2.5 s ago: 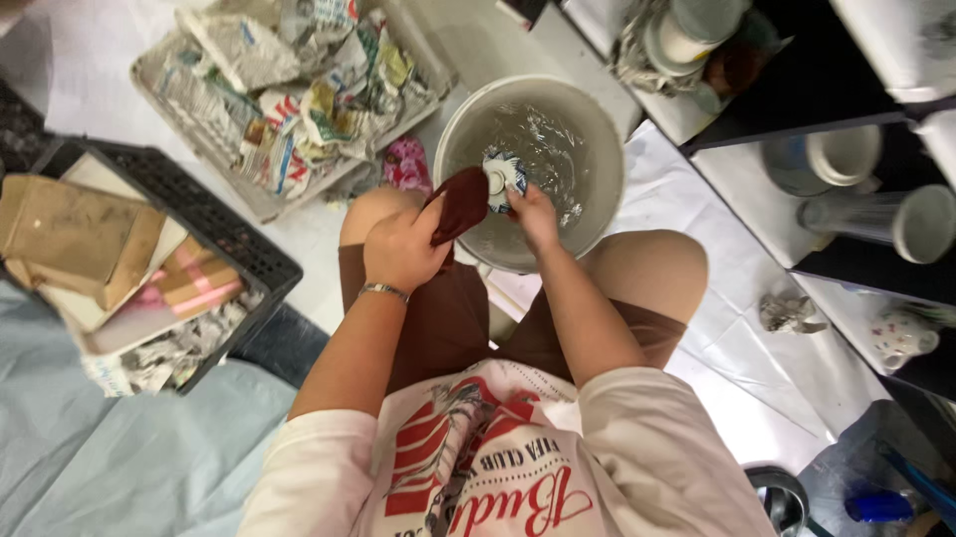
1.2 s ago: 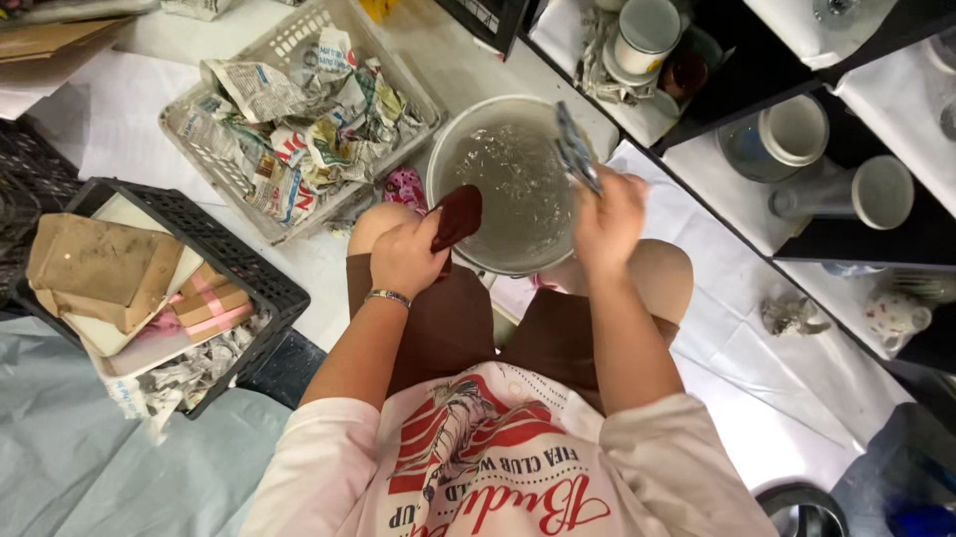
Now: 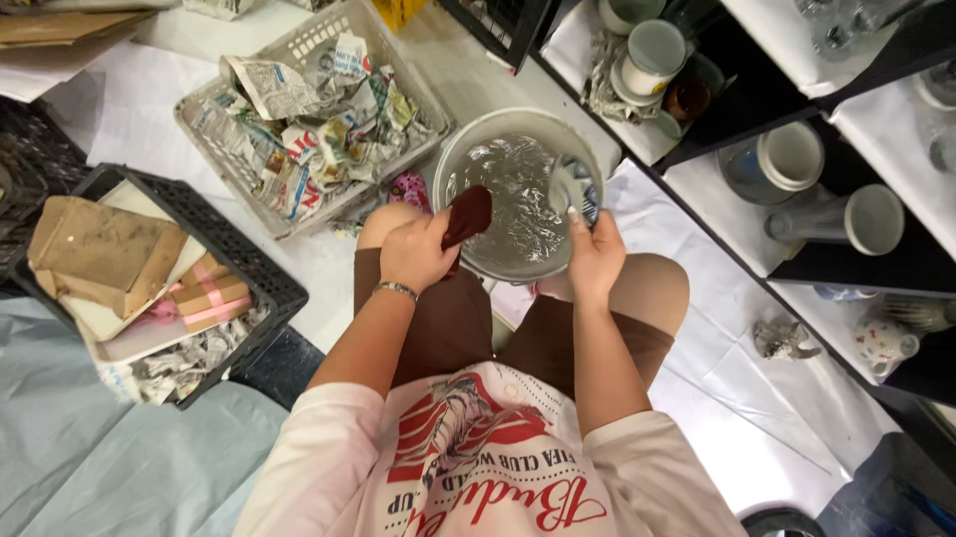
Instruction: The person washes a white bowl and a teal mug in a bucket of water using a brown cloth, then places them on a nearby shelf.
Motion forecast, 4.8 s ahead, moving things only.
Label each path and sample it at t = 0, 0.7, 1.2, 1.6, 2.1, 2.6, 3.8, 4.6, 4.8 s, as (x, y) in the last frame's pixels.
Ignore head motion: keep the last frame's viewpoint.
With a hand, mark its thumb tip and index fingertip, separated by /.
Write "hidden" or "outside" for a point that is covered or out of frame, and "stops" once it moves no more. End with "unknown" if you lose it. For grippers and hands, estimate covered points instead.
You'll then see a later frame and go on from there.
small white bowl with blue pattern: (574, 191) (549, 231) (564, 225) hidden hidden hidden hidden hidden hidden
brown cloth: (468, 215) (469, 208) (490, 203) (546, 250) (562, 304) (576, 282) (562, 274) (527, 292) (522, 288)
left hand: (456, 241)/(450, 212) (459, 205)/(452, 202) (498, 189)/(508, 156) (587, 374)/(623, 284) (533, 341)/(565, 267) (531, 305)/(533, 269) (551, 302)/(537, 263) (504, 244)/(512, 249) (494, 238)/(493, 263)
right hand: (572, 213)/(576, 215) (556, 240)/(564, 236) (575, 248)/(578, 235) (566, 245)/(555, 223) (543, 269)/(525, 253) (583, 261)/(568, 244) (547, 282)/(541, 248) (518, 284)/(534, 277) (521, 275)/(536, 272)

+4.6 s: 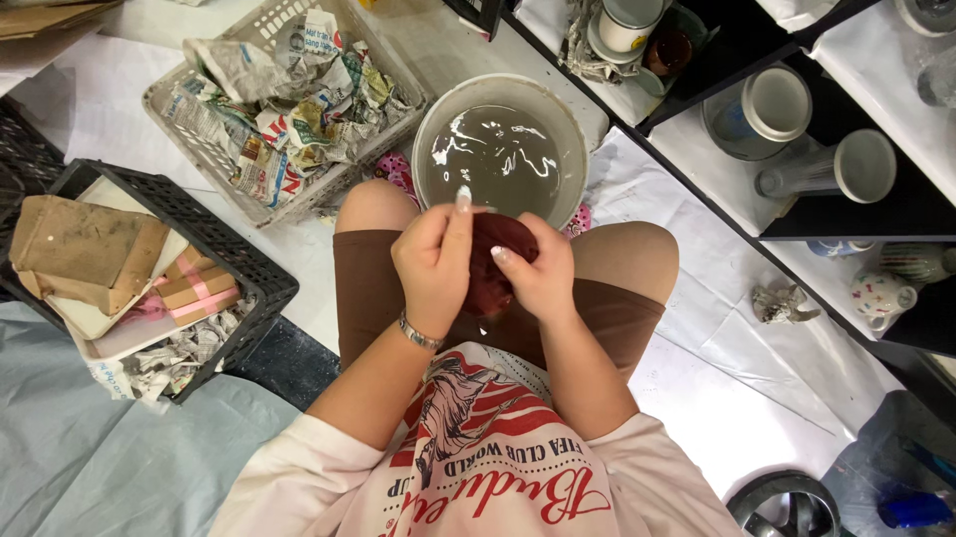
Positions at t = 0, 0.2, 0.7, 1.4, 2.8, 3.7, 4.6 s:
small white bowl with blue pattern: hidden hidden hidden hidden (522, 254) (496, 253) (501, 214)
brown cloth: (496, 257) (491, 254) (504, 240) (484, 249) (563, 221) hidden (478, 284)
left hand: (463, 206)/(474, 212) (452, 201)/(456, 228) (494, 205)/(493, 187) (463, 192)/(456, 218) (530, 270)/(530, 224) (487, 293)/(514, 272) (457, 263)/(486, 218)
right hand: (488, 251)/(506, 244) (490, 241)/(508, 239) (548, 210)/(513, 205) (530, 210)/(495, 215) (612, 210)/(584, 201) (544, 223)/(520, 221) (509, 223)/(487, 215)

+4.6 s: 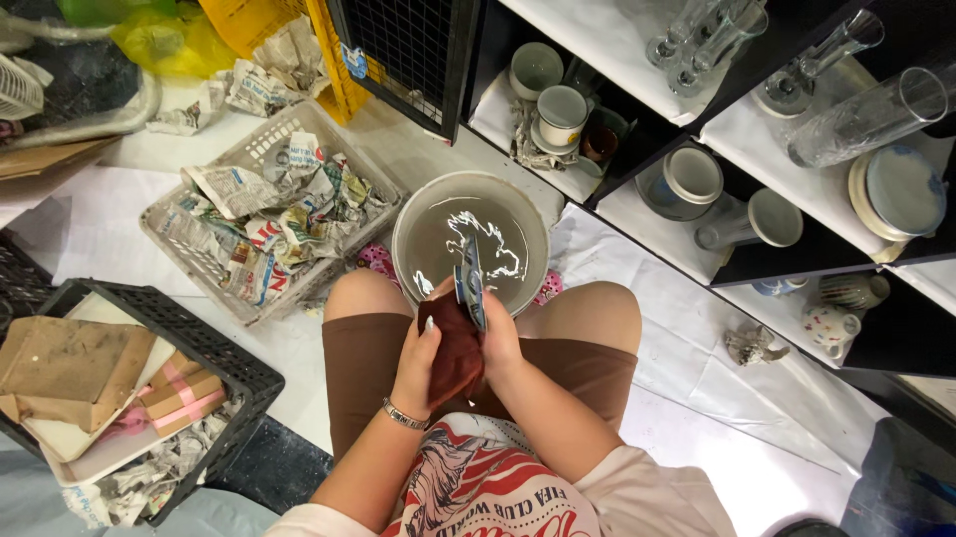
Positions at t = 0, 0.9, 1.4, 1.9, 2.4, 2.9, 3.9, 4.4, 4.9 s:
small white bowl with blue pattern: (472, 283) (555, 71) (634, 8) (642, 9) outside outside (631, 23) stops
brown cloth: (453, 348) (391, 307) stops
left hand: (431, 329)/(456, 287) (378, 297)/(369, 282) (396, 296)/(378, 279) stops
right hand: (479, 290)/(459, 286) (568, 87)/(557, 100) (630, 9)/(618, 27) outside/(618, 29) (603, 8)/(603, 38) outside/(595, 67) unknown

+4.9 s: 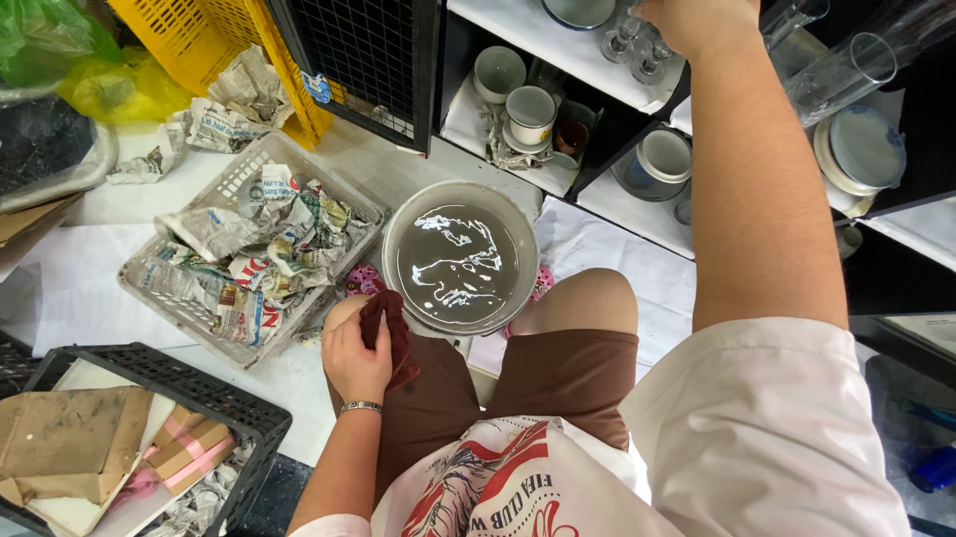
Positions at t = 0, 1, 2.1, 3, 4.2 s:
brown cloth: (387, 328) (392, 325) (389, 330) (361, 321) (355, 319)
small clear glass vase: hidden hidden (699, 21) (457, 296) (446, 272)
left hand: (381, 319)/(364, 308) (388, 318)/(367, 308) (381, 320)/(363, 311) (358, 319)/(339, 316) (351, 317)/(328, 313)
right hand: (636, 7)/outside outside (681, 32)/outside (466, 335)/(473, 309) (443, 281)/(441, 255)

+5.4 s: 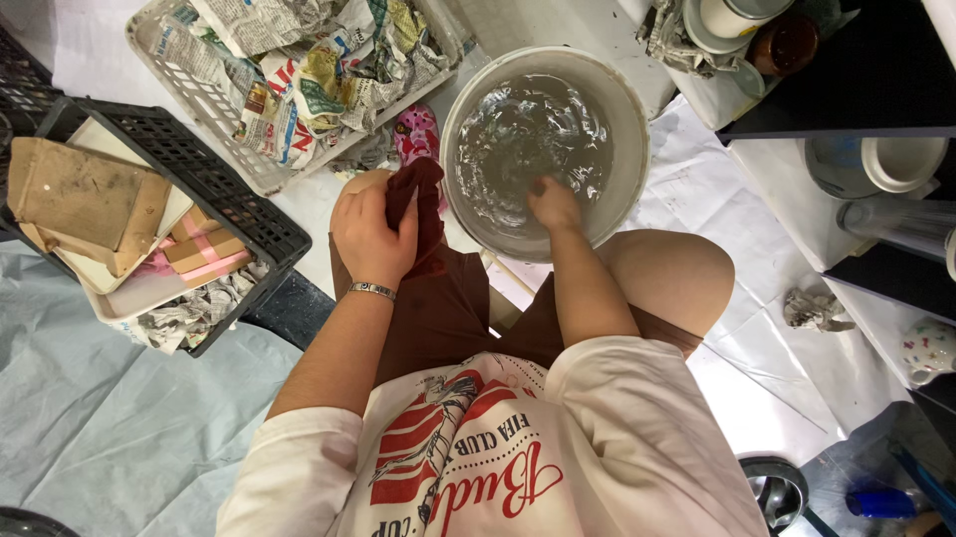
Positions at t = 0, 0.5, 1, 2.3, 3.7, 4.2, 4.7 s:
small clear glass vase: (530, 161) (536, 163) (557, 182) (531, 184) hidden (521, 167) (536, 170)
right hand: (528, 196)/(539, 182) (528, 197)/(544, 183) (558, 158)/(533, 155) (536, 169)/(528, 169) (537, 210)/(547, 194) (552, 160)/(540, 168) (532, 181)/(550, 176)

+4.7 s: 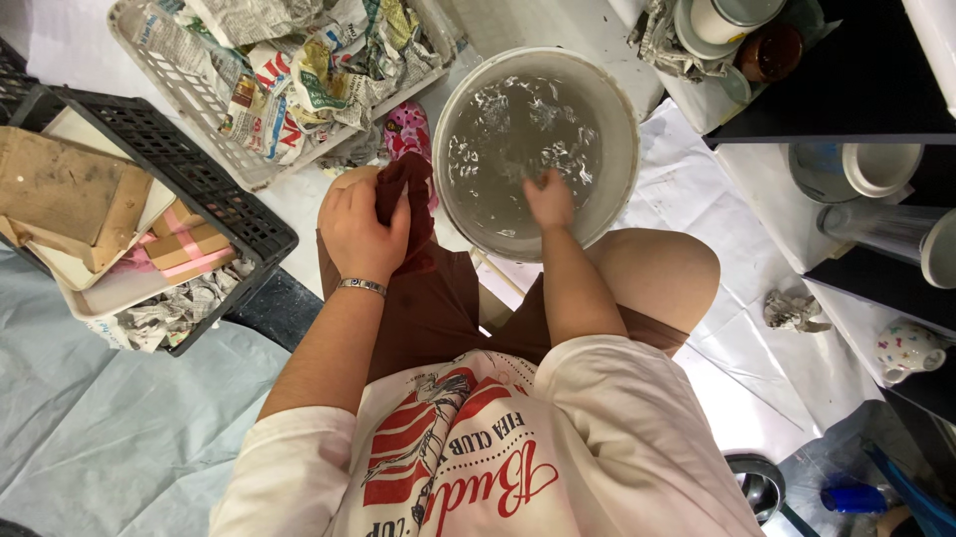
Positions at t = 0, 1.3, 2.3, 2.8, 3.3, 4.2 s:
small clear glass vase: (529, 167) (531, 165) (532, 173) (529, 166) (532, 166) (504, 167)
right hand: (524, 178)/(542, 173) (551, 160)/(547, 185) (525, 212)/(539, 191) (558, 158)/(554, 181) (523, 177)/(531, 184) (535, 163)/(527, 181)

